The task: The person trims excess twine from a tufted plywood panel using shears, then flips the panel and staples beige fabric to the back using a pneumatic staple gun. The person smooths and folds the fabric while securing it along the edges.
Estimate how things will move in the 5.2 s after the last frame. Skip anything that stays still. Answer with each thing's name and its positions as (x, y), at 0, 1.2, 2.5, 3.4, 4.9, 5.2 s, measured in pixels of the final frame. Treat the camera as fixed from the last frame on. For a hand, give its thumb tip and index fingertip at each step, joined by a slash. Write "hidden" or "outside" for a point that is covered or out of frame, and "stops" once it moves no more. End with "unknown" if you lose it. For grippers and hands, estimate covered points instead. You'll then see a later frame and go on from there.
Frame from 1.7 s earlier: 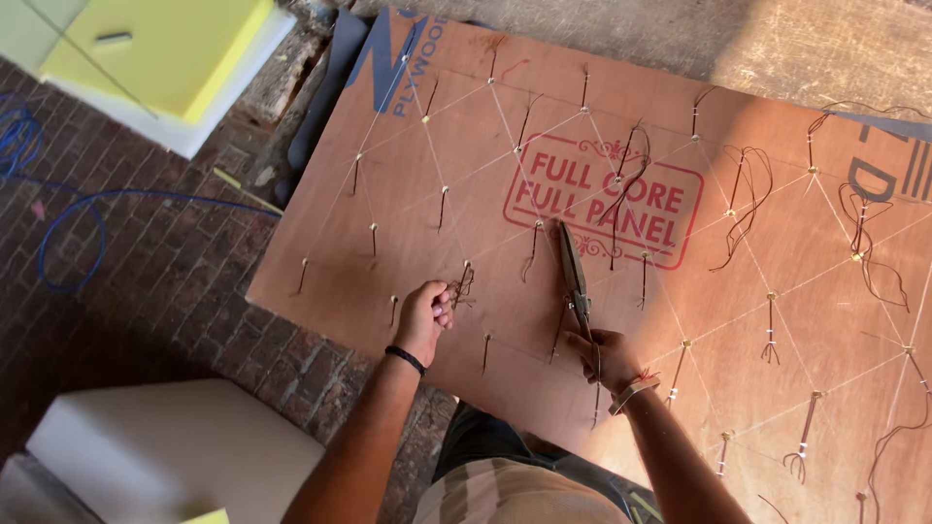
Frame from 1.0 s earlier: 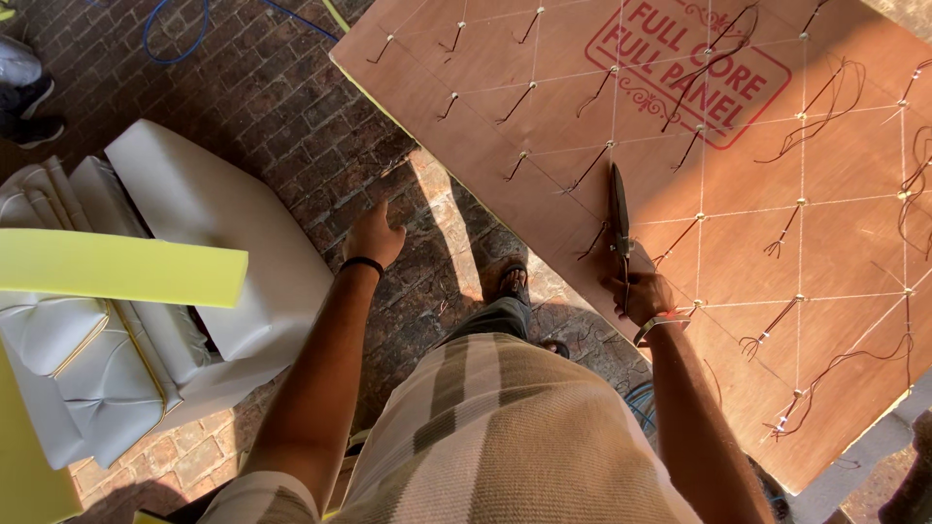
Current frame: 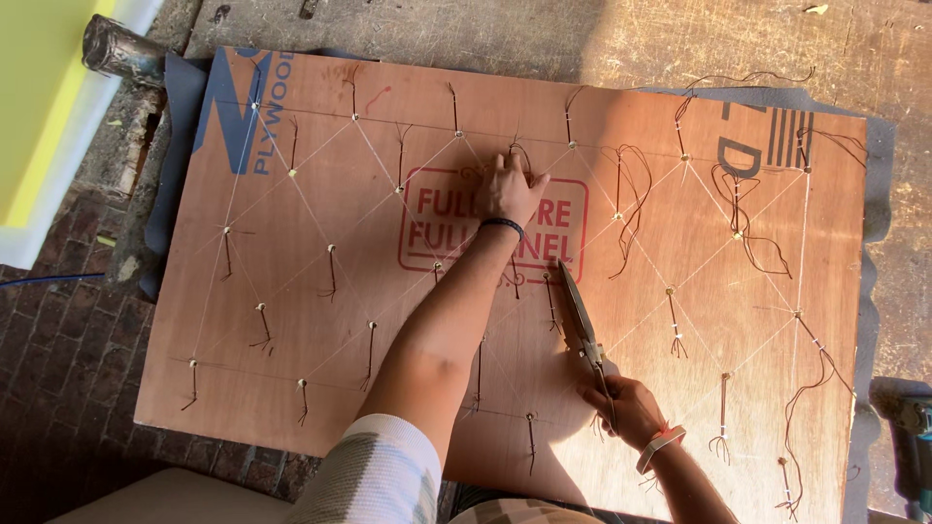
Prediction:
large metal shears: (591, 349) (518, 217) (572, 247) (611, 287) (612, 262) (610, 268)
bunch of dark twine offcuts: (517, 157) (490, 183) (564, 114) (560, 176) (552, 173) (549, 173)
left hand: (545, 174)/(518, 161) (486, 181)/(488, 182) (551, 119)/(547, 135) (541, 204)/(553, 179) (530, 162)/(538, 172) (527, 162)/(535, 171)
right hand: (578, 390)/(591, 410) (517, 234)/(530, 264) (567, 275)/(559, 296) (600, 321)/(604, 342) (620, 279)/(612, 307) (612, 284)/(617, 315)

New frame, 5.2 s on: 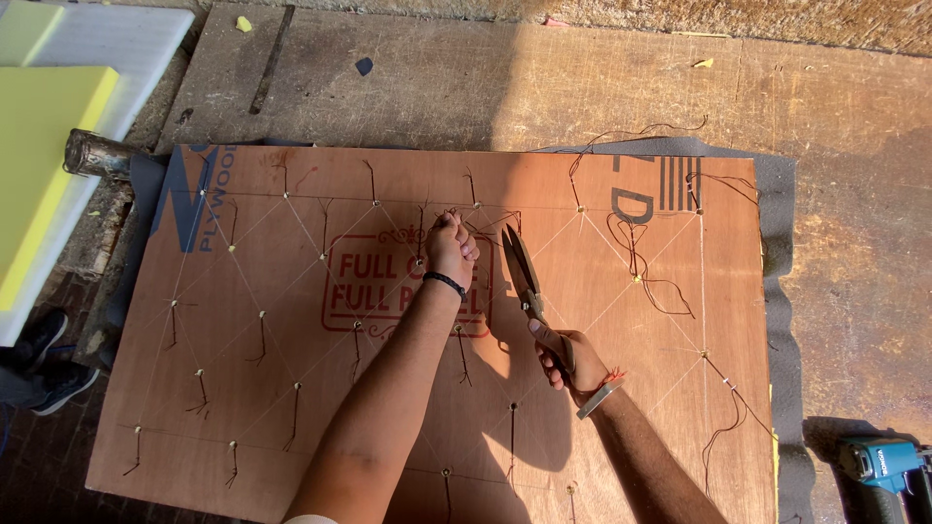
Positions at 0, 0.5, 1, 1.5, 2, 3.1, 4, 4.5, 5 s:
large metal shears: (533, 306) (525, 303) (629, 410) (695, 472) (746, 508) outside outside outside outside
bunch of dark twine offcuts: (463, 221) (438, 217) (470, 333) (478, 372) hidden hidden hidden hidden hidden
bunch of dark twine offcuts: (719, 434) (719, 434) (719, 434) (719, 434) (719, 434) (719, 434) (719, 434) (720, 451) (742, 467)
left hand: (453, 211)/(460, 219) (426, 209)/(437, 217) (485, 347)/(486, 362) (468, 377)/(471, 395) outside outside (546, 471)/(542, 454) (709, 397)/(723, 388) (723, 431)/(726, 416)
right hand: (534, 321)/(545, 352) (521, 331)/(532, 353) (618, 440)/(625, 474) (676, 494)/outside outside outside outside outside outside

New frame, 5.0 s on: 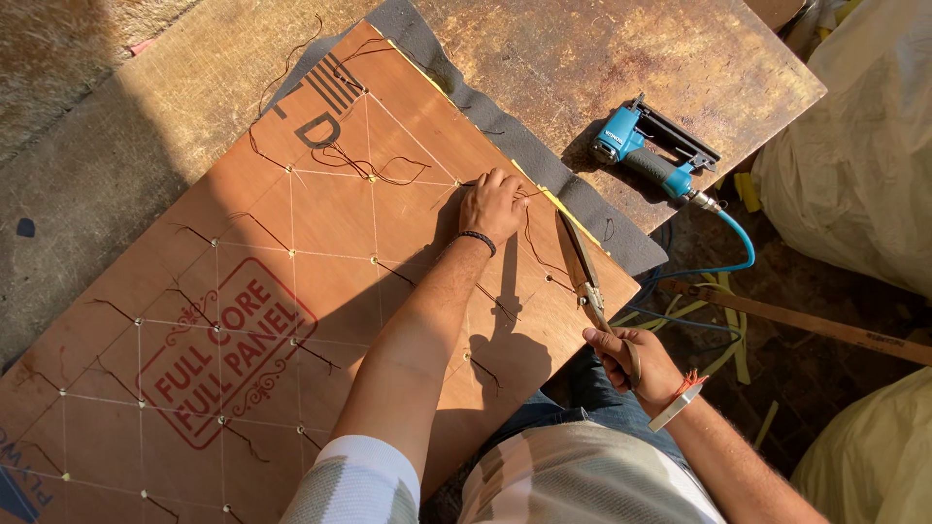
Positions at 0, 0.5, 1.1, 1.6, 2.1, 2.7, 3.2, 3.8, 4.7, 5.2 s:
large metal shears: (590, 295) (585, 314) (580, 319) (518, 261) (509, 255) (480, 203) (455, 202) (422, 187) (365, 166) (364, 169)
bunch of dark twine offcuts: (527, 211) (532, 210) (516, 181) (427, 207) (359, 192) (310, 137) (314, 145) (305, 157) (304, 160) (279, 171)
left hand: (524, 201)/(517, 189) (525, 193)/(518, 190) (497, 166)/(504, 172) (441, 200)/(445, 205) (369, 204)/(372, 204) (316, 147)/(300, 135) (319, 153)/(308, 160) (320, 177)/(333, 180) (293, 166)/(305, 170) (277, 179)/(291, 191)
right hand: (589, 331)/(607, 357) (582, 347)/(605, 372) (578, 350)/(595, 379) (525, 278)/(532, 309) (519, 286)/(544, 299) (496, 230)/(520, 243) (472, 223)/(499, 237) (434, 203)/(462, 220) (374, 171)/(404, 194) (374, 191)/(405, 202)

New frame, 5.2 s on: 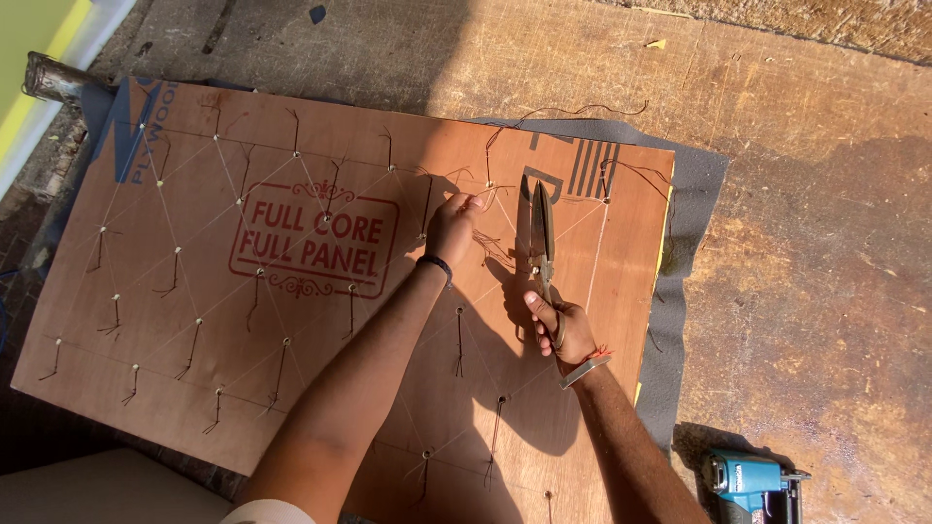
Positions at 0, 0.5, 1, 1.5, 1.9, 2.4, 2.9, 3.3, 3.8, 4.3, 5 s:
large metal shears: (543, 269) (539, 283) (521, 268) (496, 259) (602, 330) (597, 327) (583, 259) (569, 306) (476, 350) (341, 402) (130, 436)
bunch of dark twine offcuts: (488, 218) (513, 132) (464, 155) (438, 163) (572, 181) (595, 180) (561, 188) (482, 213) (384, 358) (230, 445) hidden
left hand: (484, 197)/(482, 211) (511, 137)/(506, 137) (440, 116)/(447, 132) (429, 139)/(433, 153) (577, 196)/(571, 176) (600, 149)/(586, 172) (550, 162)/(553, 187) (460, 208)/(452, 228) (330, 345)/(328, 370) (173, 443)/(182, 470) outside
right hand: (528, 295)/(538, 323) (524, 309)/(529, 325) (512, 294)/(520, 320) (484, 288)/(492, 313) (572, 356)/(570, 379) (570, 351)/(572, 365) (561, 276)/(568, 308) (554, 331)/(558, 363) (472, 378)/(489, 400) (351, 427)/(379, 442) (145, 456)/(173, 466)

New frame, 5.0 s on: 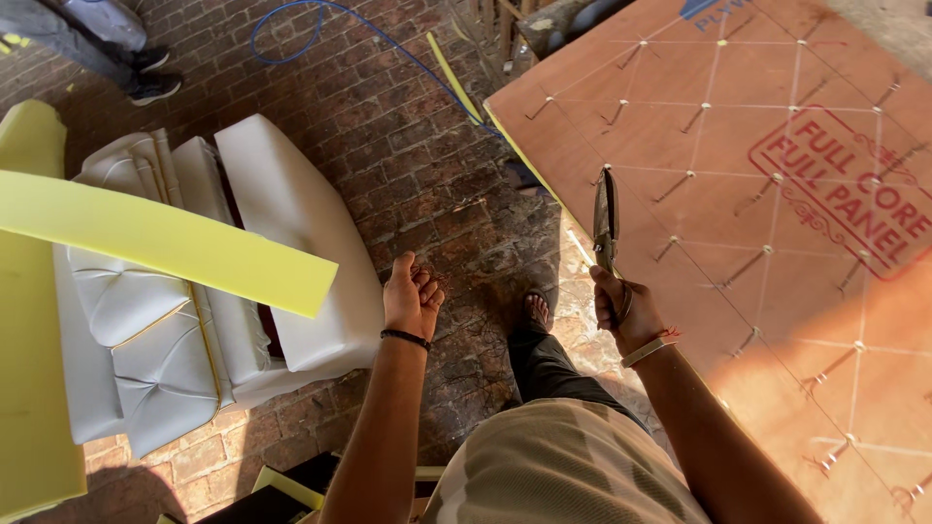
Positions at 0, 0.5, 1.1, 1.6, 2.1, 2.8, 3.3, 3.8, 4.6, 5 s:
large metal shears: (604, 247) (560, 106) (526, 48) (481, 1) outside outside outside stops
left hand: (410, 253)/(407, 280) (375, 142)/(371, 162) (353, 53)/(350, 73) outside outside outside outside (422, 34)/(412, 36) (415, 160)/(434, 168) (449, 157)/(463, 165)
right hand: (595, 270)/(601, 294) (547, 138)/(554, 152) (516, 82)/(521, 96) (473, 33)/(471, 45) outside/(488, 4) outside (501, 14)/(510, 24) (405, 179)/(411, 186) (393, 307)/(398, 307) (456, 296)/(461, 296)

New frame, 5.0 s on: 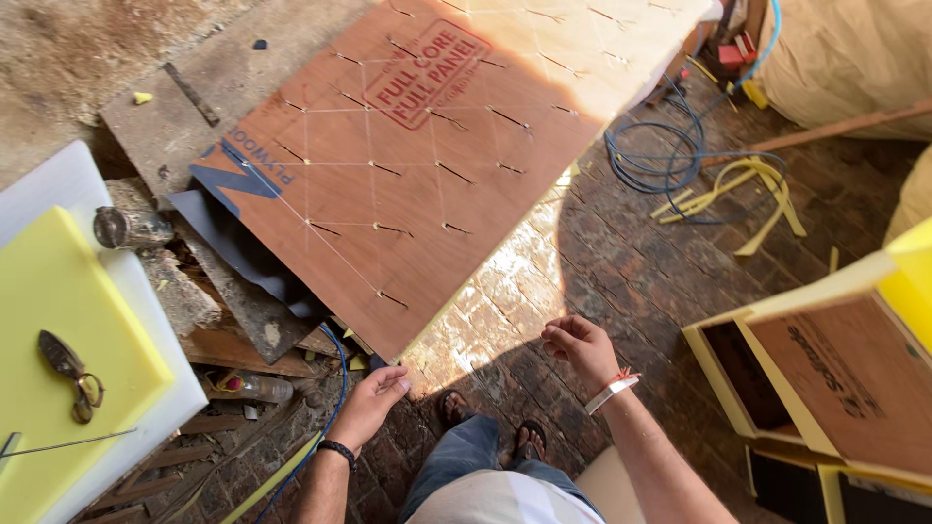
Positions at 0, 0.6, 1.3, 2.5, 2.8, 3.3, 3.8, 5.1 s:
tufted plywood panel: (430, 131) (430, 131) (430, 131) (445, 114) (452, 98) (506, 184) (521, 241) (533, 227)
left hand: (405, 384)/(405, 373) (389, 261)/(393, 257) (430, 201)/(371, 186) (431, 207)/(373, 191) (390, 136)/(327, 96) (446, 236)/(436, 223) (481, 318)/(463, 314) (498, 218)/(490, 241)
right hand: (552, 328)/(548, 327) (520, 242)/(521, 242) (418, 72)/(415, 55) (340, 4)/outside (373, 6)/outside (490, 189)/(503, 151) (501, 280)/(504, 251) (655, 6)/outside

